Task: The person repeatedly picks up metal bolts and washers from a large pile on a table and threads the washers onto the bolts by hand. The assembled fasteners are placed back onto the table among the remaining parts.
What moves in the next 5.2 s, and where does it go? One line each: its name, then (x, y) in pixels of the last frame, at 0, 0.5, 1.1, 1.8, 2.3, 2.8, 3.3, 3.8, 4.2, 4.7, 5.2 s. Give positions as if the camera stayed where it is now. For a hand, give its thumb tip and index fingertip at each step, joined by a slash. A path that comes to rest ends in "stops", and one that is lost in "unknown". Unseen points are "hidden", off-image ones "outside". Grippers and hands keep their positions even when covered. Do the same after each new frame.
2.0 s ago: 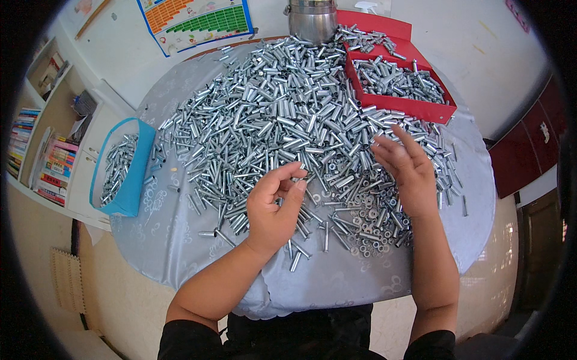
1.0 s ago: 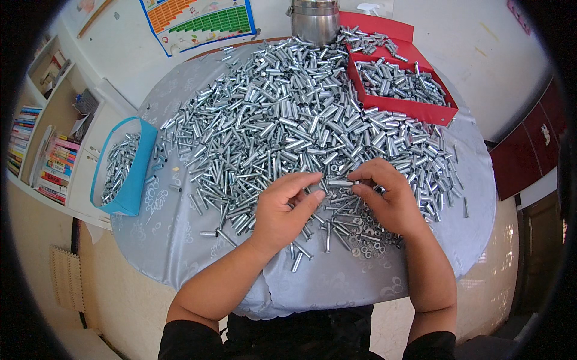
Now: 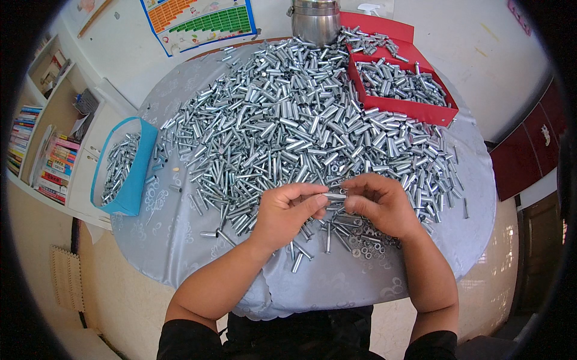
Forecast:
silver expansion bolt: (334, 195) (381, 146) hidden hidden hidden hidden hidden hidden hidden hidden hidden
silver threaded bolt: hidden hidden hidden hidden (311, 186) (321, 184) (324, 190) (326, 190) (326, 193) (311, 179) (319, 182)
silver metal sleeve: hidden hidden hidden hidden (361, 167) (351, 182) (342, 188) (337, 189) (332, 193) (317, 177) (323, 182)
left hand: (320, 199)/(324, 190) (295, 178)/(291, 160) (288, 175)/(288, 168) (301, 197)/(296, 192) (310, 193)/(305, 188) (309, 189)/(309, 184) (311, 191)/(316, 183) (313, 192)/(322, 179) (320, 201)/(323, 187) (306, 183)/(307, 176) (310, 187)/(311, 179)
right hand: (347, 204)/(348, 198) (394, 155)/(377, 149) (392, 154)/(386, 156) (364, 179)/(361, 165) (361, 177)/(361, 166) (360, 190)/(357, 177) (352, 199)/(354, 186) (352, 198)/(354, 189) (349, 201)/(352, 196) (366, 185)/(364, 179) (352, 206)/(344, 197)

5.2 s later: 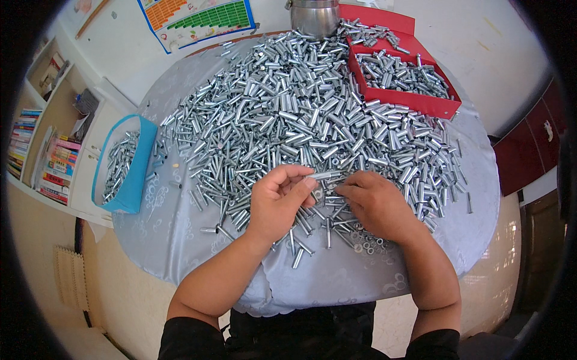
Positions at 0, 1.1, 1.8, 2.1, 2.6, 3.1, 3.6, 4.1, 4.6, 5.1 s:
silver threaded bolt: (319, 175) (313, 172) (314, 174) (315, 175) (319, 176) (327, 184) (328, 186) (326, 182) (320, 177) (321, 177)
silver metal sleeve: (323, 175) (317, 172) (317, 173) (317, 174) (321, 175) (329, 183) (330, 185) (329, 181) (323, 176) (325, 176)
small metal washer: hidden hidden hidden hidden hidden (355, 184) (343, 186) (341, 181) hidden hidden
right hand: (353, 200)/(345, 192) (350, 210)/(334, 195) (365, 190)/(360, 181) (361, 194)/(359, 187) (359, 199)/(358, 194) (360, 176)/(360, 178) (349, 194)/(346, 183) (352, 196)/(348, 184) (360, 196)/(357, 191) (357, 199)/(353, 193)

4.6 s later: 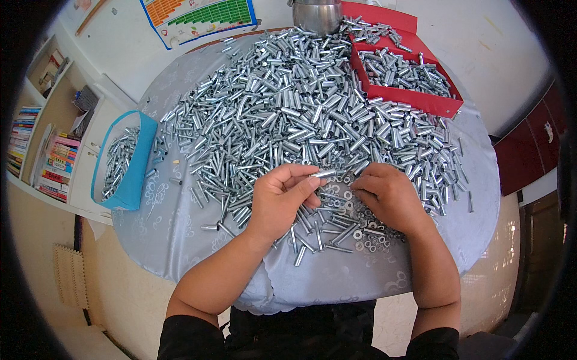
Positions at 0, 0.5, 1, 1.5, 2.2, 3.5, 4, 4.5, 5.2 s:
silver threaded bolt: (323, 174) (324, 174) (325, 175) (326, 176) (326, 177) (330, 179) (332, 184) (329, 180) (325, 174)
silver metal sleeve: (326, 173) (328, 173) (328, 175) (329, 175) (329, 176) (332, 178) (335, 183) (332, 179) (327, 173)
right hand: (363, 194)/(359, 189) (359, 196)/(356, 190) (356, 199)/(353, 195) (355, 201)/(351, 196) (358, 196)/(359, 189) (354, 184)/(354, 178) (350, 190)/(351, 180) (347, 205)/(342, 197) (342, 210)/(341, 201)

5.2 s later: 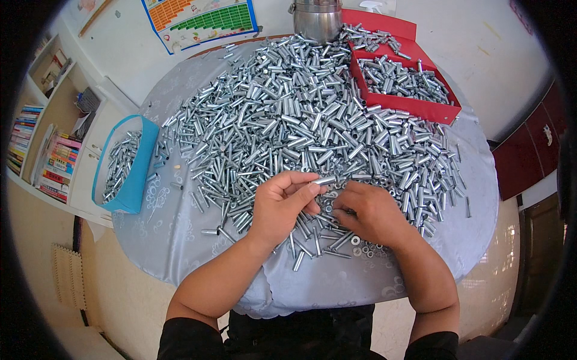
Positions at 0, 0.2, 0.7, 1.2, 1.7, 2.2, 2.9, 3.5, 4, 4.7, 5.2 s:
silver threaded bolt: (324, 181) (324, 180) (327, 181) (330, 184) (332, 191) (332, 189) (331, 188) (331, 189) (331, 189) (336, 191) (386, 49)
silver metal sleeve: (326, 180) (326, 180) (329, 181) (332, 184) (335, 191) (334, 189) (333, 188) (334, 189) (333, 189) (336, 191) (386, 49)
left hand: (313, 186)/(317, 177) (313, 187)/(317, 178) (316, 189)/(319, 180) (318, 191)/(321, 181) (320, 198)/(325, 187) unknown
right hand: (340, 216)/(340, 207) (342, 216)/(340, 209) (351, 189)/(352, 180) (349, 190)/(348, 178) (351, 187)/(352, 197) (351, 197)/(353, 191) (352, 193)/(353, 190) (348, 195)/(350, 185) (350, 194)/(350, 188) (350, 200)/(348, 189) (413, 148)/(402, 129)

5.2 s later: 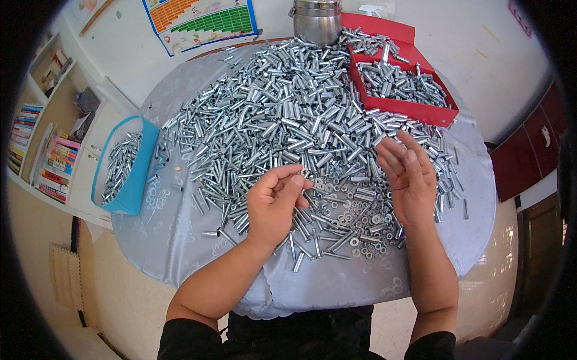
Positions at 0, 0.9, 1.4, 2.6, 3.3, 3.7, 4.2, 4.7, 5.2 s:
silver threaded bolt: hidden hidden (319, 183) (321, 189) (327, 188) (322, 184) (324, 186) (327, 188) (329, 190)
silver metal sleeve: hidden hidden (363, 170) (337, 186) (332, 188) (326, 184) (328, 186) (331, 188) (333, 189)
left hand: (298, 178)/(302, 169) (311, 197)/(311, 188) (313, 190)/(315, 180) (313, 192)/(324, 178) (318, 195)/(322, 184) (314, 190)/(317, 181) (318, 193)/(319, 183) stops
right hand: (411, 150)/(400, 132) (373, 174)/(374, 166) (363, 178)/(364, 168) (351, 192)/(348, 180) (352, 194)/(352, 190) (356, 205)/(356, 199) (350, 221)/(351, 214) (363, 183)/(363, 184) (349, 196)/(350, 188)

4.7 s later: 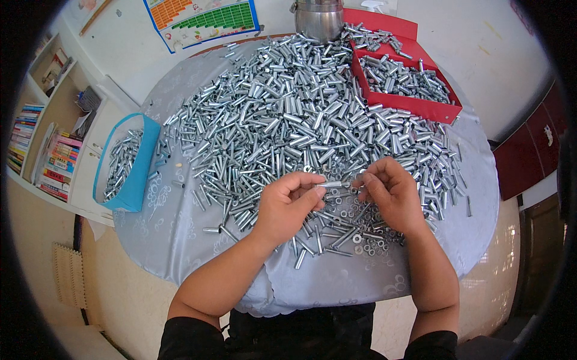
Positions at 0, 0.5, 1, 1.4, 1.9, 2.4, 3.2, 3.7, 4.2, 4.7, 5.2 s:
small metal washer: hidden hidden hidden hidden (340, 205) (347, 183) hidden hidden hidden hidden hidden
right hand: (365, 180)/(365, 181) (351, 192)/(352, 184) (352, 201)/(352, 192) (346, 208)/(350, 203) (348, 210)/(345, 204) (351, 192)/(353, 184) (352, 219)/(349, 211) (358, 190)/(361, 186) (352, 192)/(354, 179) (353, 192)/(355, 195) (355, 199)/(358, 187)

